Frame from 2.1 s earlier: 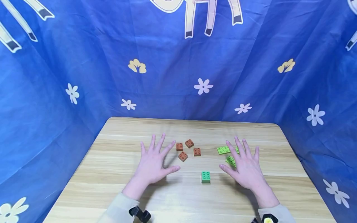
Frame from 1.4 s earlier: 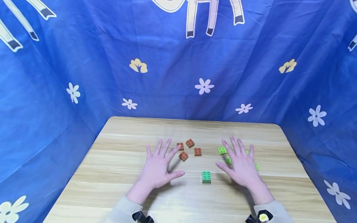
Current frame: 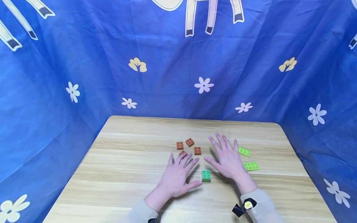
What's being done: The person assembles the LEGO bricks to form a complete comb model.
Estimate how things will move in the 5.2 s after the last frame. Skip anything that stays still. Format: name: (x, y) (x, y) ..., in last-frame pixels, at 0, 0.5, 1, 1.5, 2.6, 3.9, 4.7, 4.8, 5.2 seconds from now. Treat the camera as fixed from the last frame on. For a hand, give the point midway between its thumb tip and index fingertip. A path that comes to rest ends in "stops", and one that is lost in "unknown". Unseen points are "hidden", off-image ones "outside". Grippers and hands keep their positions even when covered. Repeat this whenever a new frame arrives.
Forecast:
brown square LEGO brick: (197, 151) (197, 151) (197, 151) (197, 151) (198, 150) (201, 152) (205, 163) (205, 165) (204, 168)
left hand: (191, 171) (196, 173) stops
right hand: (198, 148) (194, 148) (191, 148) (188, 149) (187, 152) (191, 154) (194, 166) (194, 167) (193, 171)

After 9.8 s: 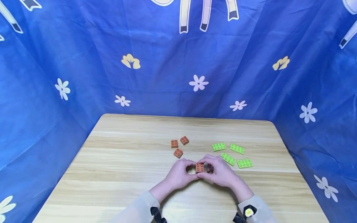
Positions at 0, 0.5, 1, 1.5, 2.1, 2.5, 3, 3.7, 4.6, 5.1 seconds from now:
lime green rectangular LEGO plate: (244, 163) (244, 163) (244, 163) (244, 163) (244, 163) (244, 163) (244, 163) (245, 159) (238, 154) (232, 155)
right hand: (188, 171) (196, 167) (206, 162) (220, 159) (232, 161) (234, 164) (236, 164) (237, 160) (229, 155) (222, 157)

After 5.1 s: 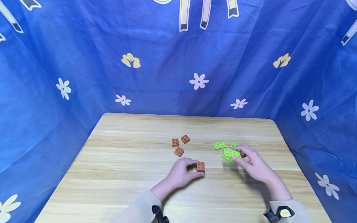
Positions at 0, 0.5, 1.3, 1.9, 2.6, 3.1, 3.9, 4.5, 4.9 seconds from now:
lime green rectangular LEGO plate: (232, 153) (222, 155) (209, 162) (205, 163) stops
right hand: (223, 155) (213, 156) (199, 162) (195, 165) stops

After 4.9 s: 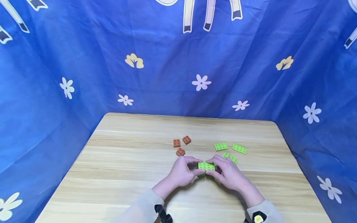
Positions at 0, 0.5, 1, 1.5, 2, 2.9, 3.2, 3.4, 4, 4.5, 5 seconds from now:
brown square LEGO brick: (180, 152) (180, 152) (180, 152) (180, 152) (180, 152) (180, 152) (180, 152) (180, 152) (180, 153) (181, 153) (188, 153)
left hand: (195, 168) (195, 168) (195, 167) (195, 168) (195, 168) (181, 157) (176, 153) (175, 153) (173, 153) (174, 153) (182, 153)

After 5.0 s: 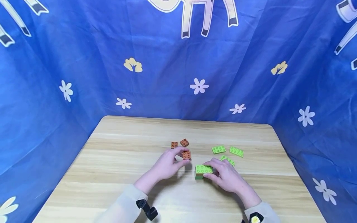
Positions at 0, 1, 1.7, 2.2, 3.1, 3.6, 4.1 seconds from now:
brown square LEGO brick: (186, 155) (198, 165) stops
left hand: (180, 156) (193, 166) (195, 168) stops

